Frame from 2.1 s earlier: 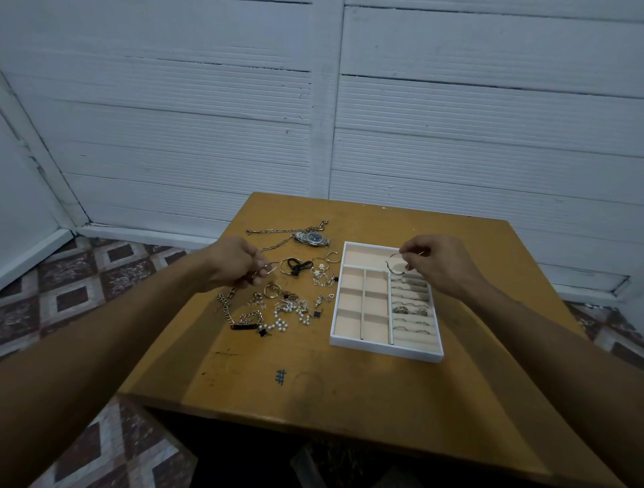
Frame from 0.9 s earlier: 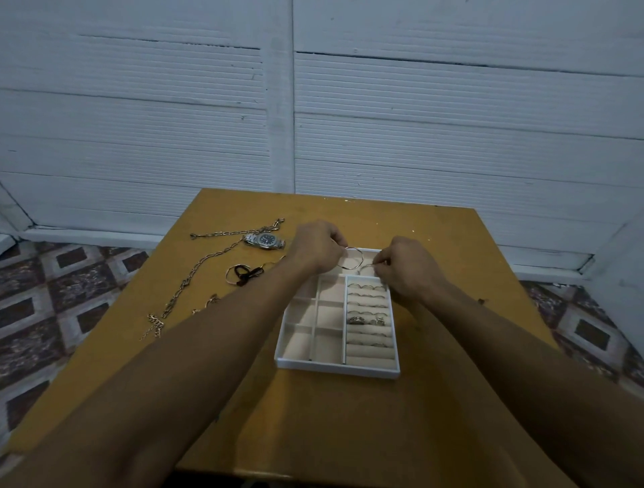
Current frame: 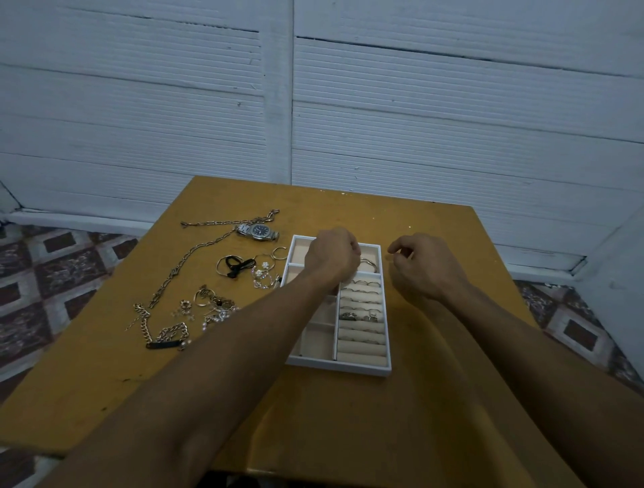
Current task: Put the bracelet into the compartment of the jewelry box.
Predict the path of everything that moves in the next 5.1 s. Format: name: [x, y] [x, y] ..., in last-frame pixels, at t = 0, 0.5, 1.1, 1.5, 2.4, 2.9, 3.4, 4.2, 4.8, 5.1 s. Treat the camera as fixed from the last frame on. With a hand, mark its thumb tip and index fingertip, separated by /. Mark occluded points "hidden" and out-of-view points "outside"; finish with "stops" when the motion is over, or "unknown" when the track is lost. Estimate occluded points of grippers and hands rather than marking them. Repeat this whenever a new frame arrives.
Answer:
large thin hoop earring: [227, 267] [226, 265] [225, 263] [226, 260] [213, 254] [216, 236] [212, 258] [214, 246] [217, 240] [215, 251]
large thin hoop earring: [265, 263] [265, 263] [265, 263] hidden hidden hidden hidden [265, 268] [252, 276] [257, 281]
black cord bracelet: [238, 266] [238, 266] [238, 266] [236, 265] [223, 269] [226, 249] [226, 270] [212, 272] [221, 263] [206, 271]
left hand: [355, 254]/[359, 256] [284, 239]/[289, 238] [227, 274]/[230, 251] [229, 275]/[225, 249] [217, 257]/[213, 247] [224, 237]/[219, 226] [209, 254]/[210, 259] [204, 250]/[211, 251] [201, 244]/[204, 241] [205, 240]/[206, 241]
right hand: [396, 251]/[388, 248] [348, 242]/[337, 240] [270, 251]/[259, 239] [272, 251]/[266, 255] [262, 244]/[261, 243] [276, 235]/[276, 240] [283, 246]/[281, 254] [273, 253]/[269, 259] [252, 265]/[246, 262] [255, 269]/[253, 264]

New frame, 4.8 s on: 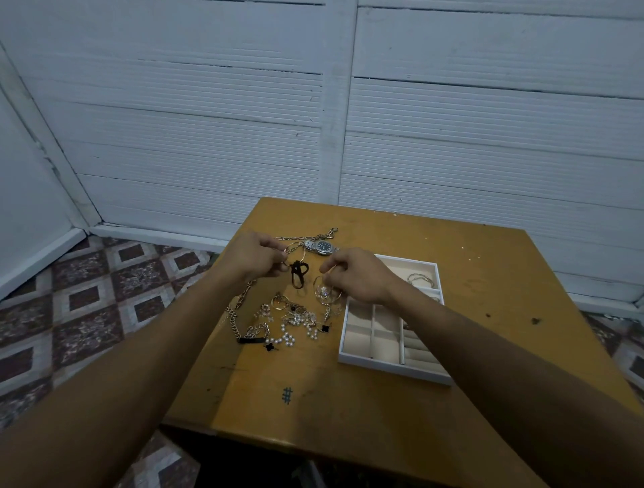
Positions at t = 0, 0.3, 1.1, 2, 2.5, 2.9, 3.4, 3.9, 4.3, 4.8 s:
large thin hoop earring: [295, 253] [295, 261] [293, 251] [282, 262] [282, 266] [313, 269] [371, 267] [401, 270] [420, 277] [423, 280]
large thin hoop earring: [324, 286] [326, 290] [322, 294] [320, 297] [323, 286] [376, 256] [421, 273] [420, 280] [425, 279] hidden
left hand: [282, 256]/[284, 253] [287, 252]/[288, 253] [284, 249]/[283, 247] [268, 259]/[267, 261] [269, 265]/[269, 266] [301, 265]/[304, 266] [359, 258]/[364, 259] [388, 259]/[392, 261] [406, 264]/[413, 268] [410, 267]/[413, 269]
right hand: [326, 275]/[321, 273] [326, 279]/[324, 275] [298, 270]/[299, 275] [314, 287]/[307, 281] [319, 274]/[318, 276] [379, 246]/[379, 247] [423, 266]/[422, 267] [423, 270]/[417, 269] [447, 262]/[439, 261] [451, 268]/[444, 267]

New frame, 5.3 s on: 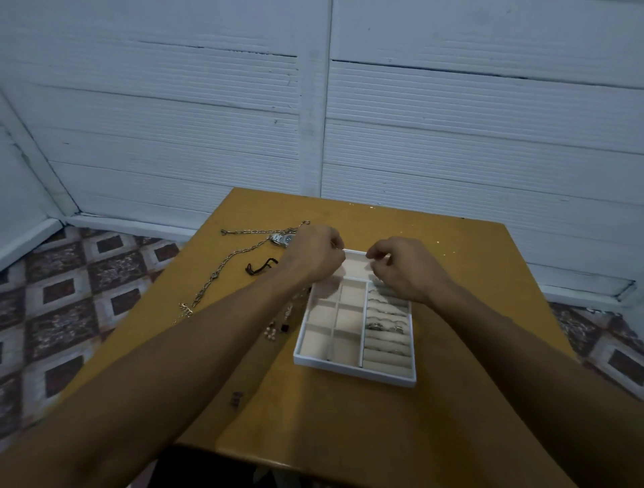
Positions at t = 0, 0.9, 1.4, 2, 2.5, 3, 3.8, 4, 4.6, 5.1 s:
small gold hoop earring: [239, 299] [239, 299] [240, 297] [230, 277] [245, 263] [240, 257] [226, 275] [228, 277] [231, 276] [249, 279]
thin gold chain with dark charm: [254, 306] [254, 306] [254, 306] [245, 300] [247, 291] [246, 283] [258, 300] stops
left hand: [338, 248]/[341, 247] [226, 285]/[226, 277] [242, 302]/[236, 290] [233, 274]/[226, 271] [243, 254]/[240, 255] [238, 253]/[233, 251] [225, 268]/[222, 266] [228, 268]/[223, 268] [233, 269]/[229, 269] [247, 270]/[244, 270]
right hand: [375, 258]/[367, 253] [304, 261]/[307, 255] [288, 248]/[290, 253] [298, 263]/[282, 267] [298, 270]/[290, 266] [240, 282]/[246, 277] [267, 276]/[266, 277] [291, 279]/[291, 277] [303, 281]/[303, 287] [290, 287]/[299, 281]

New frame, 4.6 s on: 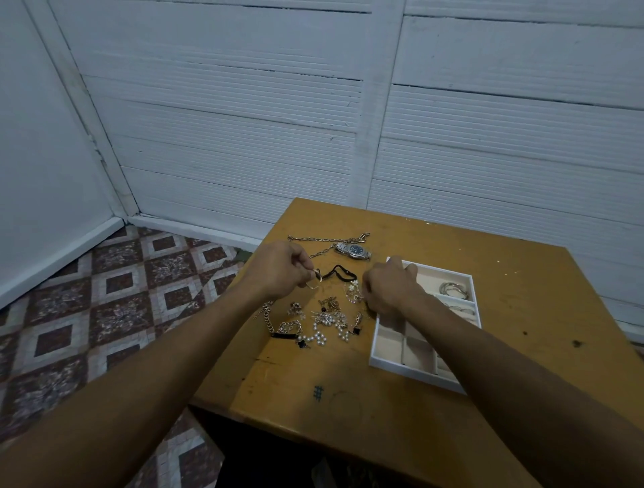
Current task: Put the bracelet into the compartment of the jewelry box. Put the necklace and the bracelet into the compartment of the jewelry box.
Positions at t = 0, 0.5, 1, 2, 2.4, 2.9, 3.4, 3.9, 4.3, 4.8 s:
small gold hoop earring: hidden [367, 289] [423, 267] [498, 298] [474, 282] [449, 288] [449, 288] hidden hidden hidden
small gold hoop earring: [313, 279] [328, 282] [365, 283] [463, 291] hidden hidden hidden hidden hidden hidden
left hand: [315, 272]/[311, 272] [327, 274]/[325, 274] [364, 277]/[363, 276] [456, 285]/[460, 288] [438, 272]/[440, 273] [378, 282]/[379, 284] [349, 283]/[351, 277] [309, 299]/[312, 279] [283, 330]/[285, 313] [290, 338]/[293, 319]
right hand: [371, 289]/[370, 295] [359, 294]/[366, 289] [425, 269]/[431, 270] [501, 292]/[500, 294] [475, 278]/[475, 281] [455, 282]/[452, 285] [463, 282]/[451, 279] [383, 286]/[372, 281] [317, 327]/[314, 320] [320, 327]/[318, 319]

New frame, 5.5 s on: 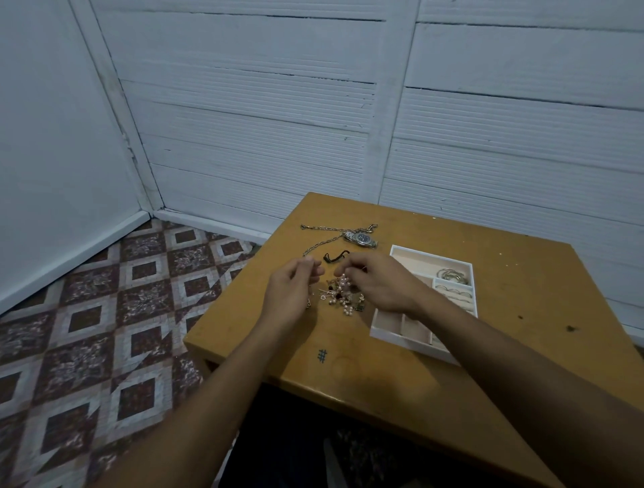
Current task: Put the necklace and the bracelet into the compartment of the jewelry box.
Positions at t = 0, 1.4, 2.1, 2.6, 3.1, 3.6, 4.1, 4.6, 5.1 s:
pearl bracelet with black clover charm: [337, 294] [401, 295] [394, 284] [388, 297] [391, 310] [395, 322] [390, 326] stops
left hand: [308, 255]/[324, 262] [398, 301]/[403, 288] [388, 277]/[396, 291] [377, 273]/[396, 300] [379, 264]/[398, 293] [380, 263]/[398, 287] [345, 253]/[359, 273] [282, 256]/[298, 274] [302, 252]/[320, 269]
right hand: [347, 266]/[334, 279] [401, 273]/[391, 266] [422, 276]/[418, 281] [402, 284]/[398, 278] [402, 307]/[393, 302] [403, 307]/[394, 301] [392, 304]/[384, 298] [346, 310]/[346, 307] [342, 299]/[347, 294]

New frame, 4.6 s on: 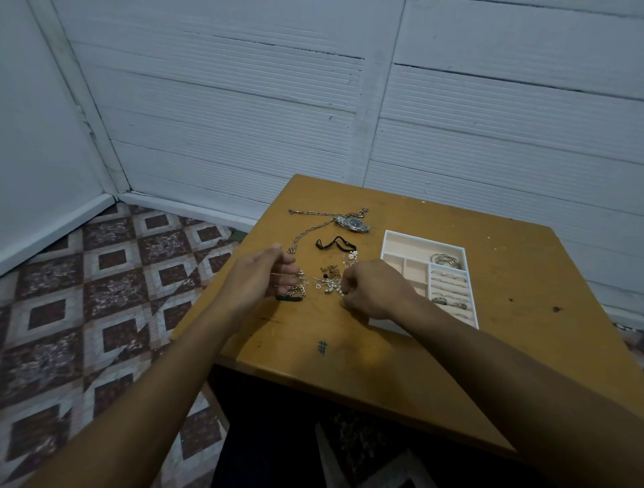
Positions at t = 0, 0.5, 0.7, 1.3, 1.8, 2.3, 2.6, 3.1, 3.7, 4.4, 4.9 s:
pearl and chain bracelet: [333, 286] [332, 286] [336, 286] [359, 286] [388, 286] [393, 276] [386, 279] [388, 295] [394, 310] hidden hidden
left hand: [277, 243]/[293, 262] [299, 239]/[317, 257] [301, 237]/[320, 255] [325, 241]/[348, 259] [371, 250]/[399, 274] [376, 250]/[403, 275] [371, 249]/[401, 273] [372, 250]/[397, 274] [373, 250]/[389, 270] [313, 266]/[316, 268] [317, 279]/[316, 275]
right hand: [344, 298]/[345, 295] [340, 288]/[344, 282] [346, 275]/[348, 279] [365, 259]/[363, 268] [397, 245]/[397, 244] [399, 229]/[399, 228] [397, 253]/[394, 249] [406, 286]/[391, 283] [404, 285]/[396, 280] [355, 280]/[350, 273] [329, 265]/[338, 266]

